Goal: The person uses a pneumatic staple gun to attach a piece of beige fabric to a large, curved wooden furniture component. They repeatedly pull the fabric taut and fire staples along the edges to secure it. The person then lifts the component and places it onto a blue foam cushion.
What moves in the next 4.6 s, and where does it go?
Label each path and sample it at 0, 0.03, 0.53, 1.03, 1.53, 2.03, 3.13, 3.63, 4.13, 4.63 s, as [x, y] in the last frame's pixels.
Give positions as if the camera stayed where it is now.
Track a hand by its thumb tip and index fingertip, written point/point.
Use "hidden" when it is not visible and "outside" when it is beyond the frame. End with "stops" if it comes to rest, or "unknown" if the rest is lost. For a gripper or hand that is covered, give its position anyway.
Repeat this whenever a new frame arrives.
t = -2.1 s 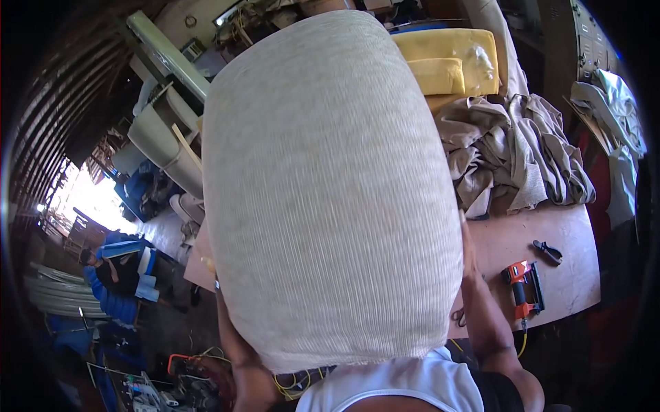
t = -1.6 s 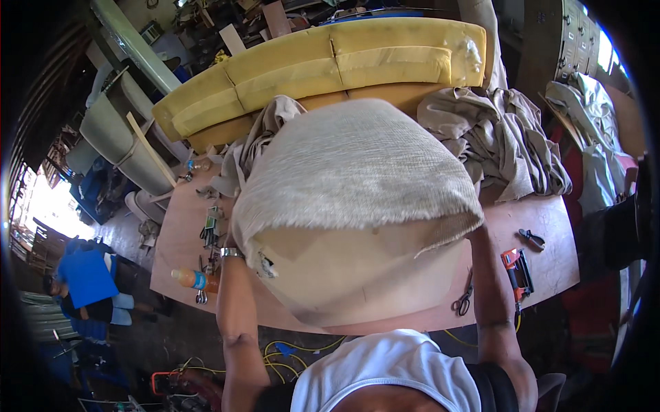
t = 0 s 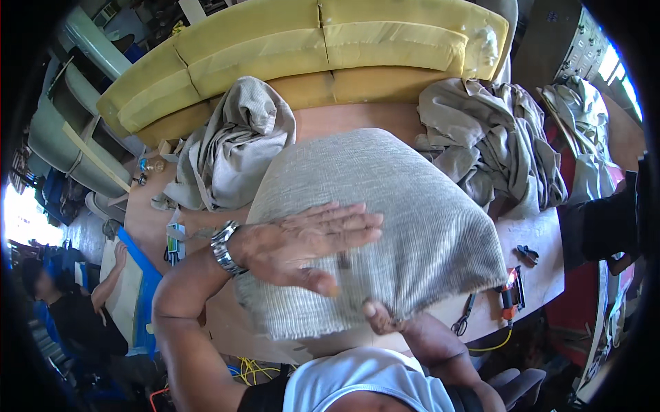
curved wooden furniture piece covered in beige fabric: [371, 237] [375, 233] [370, 236] [381, 245] [384, 272] [413, 286] [374, 290] [363, 288] [358, 287] [371, 289]
orange pneumatic staple gun: [510, 293] [510, 293] [510, 293] [510, 293] [510, 293] [510, 293] [529, 333] [441, 329] [431, 321] [494, 339]
left hand: [327, 300]/[373, 230] [325, 296]/[374, 231] [320, 146]/[315, 145] [389, 205]/[401, 182] [392, 256]/[421, 218] [397, 228]/[399, 186] [388, 275]/[403, 253] [402, 288]/[412, 263] [397, 298]/[395, 289] [402, 326]/[385, 307]
right hand: [372, 279]/[335, 261] [371, 282]/[334, 264] [385, 304]/[351, 289] [416, 291]/[375, 261] [399, 282]/[384, 296] [395, 314]/[384, 320] [528, 346]/[517, 330] [439, 342]/[441, 331] [428, 331]/[432, 324] [486, 347]/[493, 341]

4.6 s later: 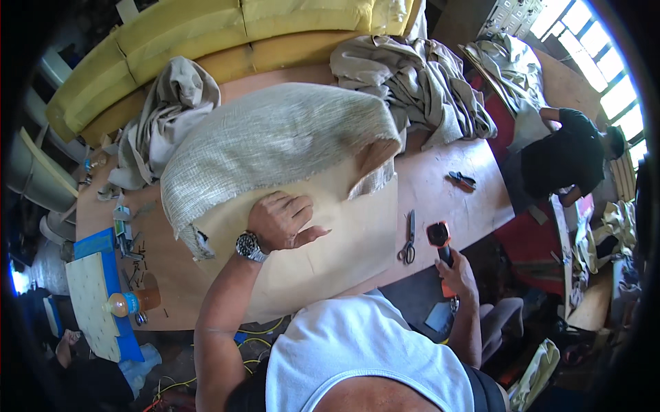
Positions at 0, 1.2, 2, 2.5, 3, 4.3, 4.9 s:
curved wooden furniture piece covered in beige fabric: [287, 196] [322, 154] [299, 184] [315, 182] [302, 180] [291, 179] [323, 185]
orange pneumatic staple gun: [441, 250] [443, 224] [443, 224] [443, 223] [437, 221] [411, 171] [457, 212]
left hand: [326, 229]/[306, 214] [346, 119]/[342, 130] [362, 149]/[349, 150] [344, 156]/[341, 171] [343, 161]/[334, 163] [346, 162]/[339, 151] [369, 137]/[352, 126]
right hand: [437, 262]/[443, 257] [348, 244]/[344, 230] [299, 228]/[287, 210] [422, 243]/[428, 227] [432, 237]/[438, 228] [405, 193]/[400, 195] [447, 231]/[445, 232]

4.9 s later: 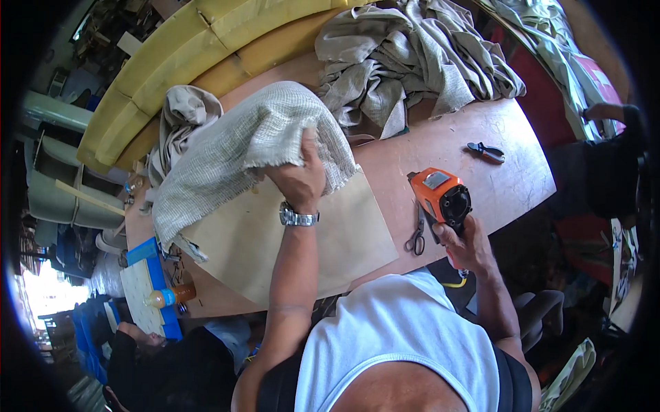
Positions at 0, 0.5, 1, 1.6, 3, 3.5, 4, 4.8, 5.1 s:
curved wooden furniture piece covered in beige fabric: [270, 194] [269, 176] [254, 180] [255, 182] [252, 182] [251, 181] [250, 197] [250, 194] [251, 190]
orange pneumatic staple gun: [441, 204] [459, 163] [397, 125] [398, 128] [364, 104] [425, 144] [402, 110] [358, 96] [333, 96]
left hand: [312, 134]/[296, 126] [304, 155]/[292, 145] [294, 157]/[285, 149] [294, 151]/[282, 143] [319, 162]/[311, 150] [319, 153]/[297, 139] [266, 157]/[296, 162] [313, 170]/[307, 162] [322, 173]/[318, 163]
right hand: [433, 227]/[440, 225] [478, 180]/[458, 131] [420, 131]/[394, 94] [421, 123]/[398, 102] [385, 95]/[356, 77] [441, 135]/[430, 123] [422, 100]/[393, 80] [367, 76]/[331, 62] [337, 75]/[307, 70]

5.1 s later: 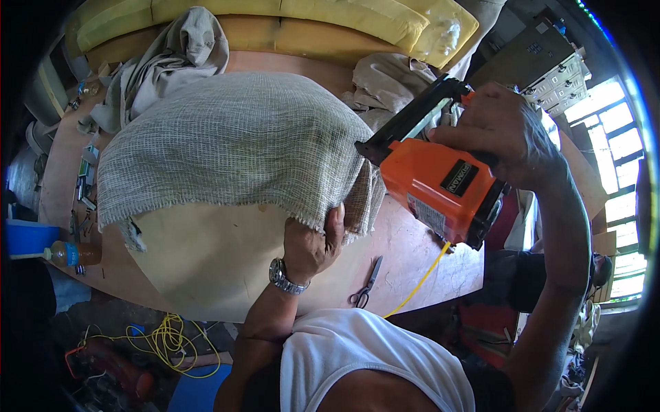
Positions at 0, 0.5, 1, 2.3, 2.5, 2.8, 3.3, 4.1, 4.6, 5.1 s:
curved wooden furniture piece covered in beige fabric: [242, 191] [240, 195] [249, 227] [218, 244] [218, 238] [215, 242] [212, 240] [206, 250] [226, 231] [286, 184]
orange pneumatic staple gun: [438, 173] [414, 172] [425, 287] [451, 209] [432, 210] [402, 218] [399, 210] [362, 205] [430, 273] [405, 291]
left hand: [339, 217]/[339, 204] [348, 212]/[341, 209] [321, 203]/[316, 220] [286, 231]/[253, 219] [297, 230]/[262, 217] [293, 237]/[261, 223] [293, 238]/[260, 223] [286, 242]/[239, 230] [346, 248]/[307, 221] [363, 186]/[360, 179]
right hand: [457, 160]/[440, 134] [444, 172]/[428, 143] [436, 297]/[435, 284] [472, 227]/[451, 180] [459, 222]/[425, 176] [427, 220]/[403, 178] [424, 208]/[397, 176] [392, 211]/[361, 170] [436, 286]/[433, 271] [404, 308]/[407, 299]

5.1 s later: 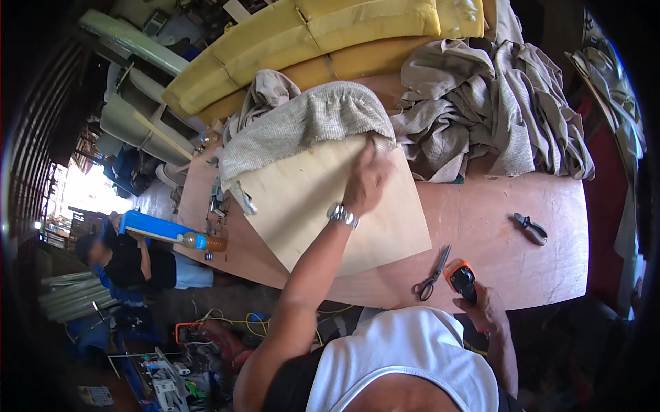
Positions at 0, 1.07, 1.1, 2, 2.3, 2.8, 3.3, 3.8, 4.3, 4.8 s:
curved wooden furniture piece covered in beige fabric: [322, 180] [326, 169] [323, 170] [315, 160] [332, 166] [318, 153] [310, 163] [302, 164] [296, 165] [294, 166]
orange pneumatic staple gun: [463, 283] [391, 254] [389, 249] [386, 227] [386, 246] [386, 237] [385, 232] [352, 134] [353, 125] [353, 132]
left hand: [390, 173]/[391, 169] [355, 81]/[362, 85] [351, 81]/[360, 84] [313, 66]/[314, 71] [327, 82]/[328, 87] [335, 85]/[348, 83] [335, 99]/[349, 81] [343, 117]/[354, 77] [346, 126]/[356, 79] [329, 97]/[346, 78]
right hand: [457, 302]/[468, 294] [377, 259]/[387, 263] [377, 255]/[387, 259] [373, 243]/[380, 246] [367, 263]/[375, 257] [368, 257]/[377, 253] [368, 245]/[376, 245] [341, 146]/[352, 145] [339, 134]/[357, 131] [342, 144]/[359, 142]

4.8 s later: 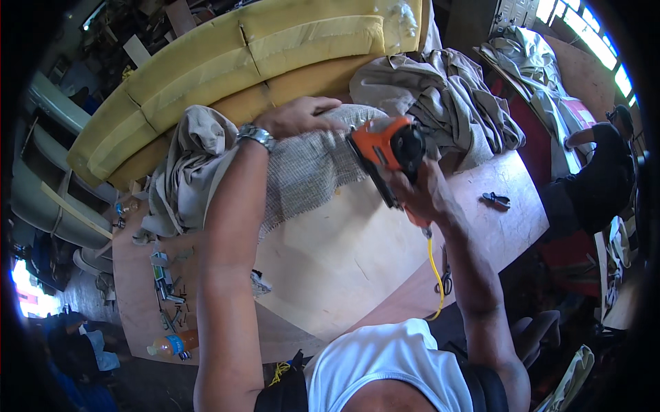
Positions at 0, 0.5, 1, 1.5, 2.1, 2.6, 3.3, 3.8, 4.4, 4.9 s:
orange pneumatic staple gun: [390, 160] [402, 199] [406, 167] [415, 148] [385, 151] [386, 164] [403, 169] [378, 154] [386, 175] [385, 169]
left hand: [338, 124]/[335, 101] [322, 113]/[321, 106] [340, 143]/[336, 105] [344, 154]/[341, 106] [339, 162]/[336, 106] [311, 101]/[306, 91] [338, 143]/[328, 107] [334, 168]/[325, 107] [305, 99]/[300, 99] [328, 143]/[318, 111]
right hand: [387, 175]/[391, 170] [394, 210]/[395, 205] [401, 183]/[400, 185] [403, 173]/[404, 166] [378, 169]/[383, 160] [379, 176]/[384, 175] [390, 185]/[394, 182] [370, 171]/[376, 161] [376, 187]/[378, 181] [374, 184]/[379, 179]

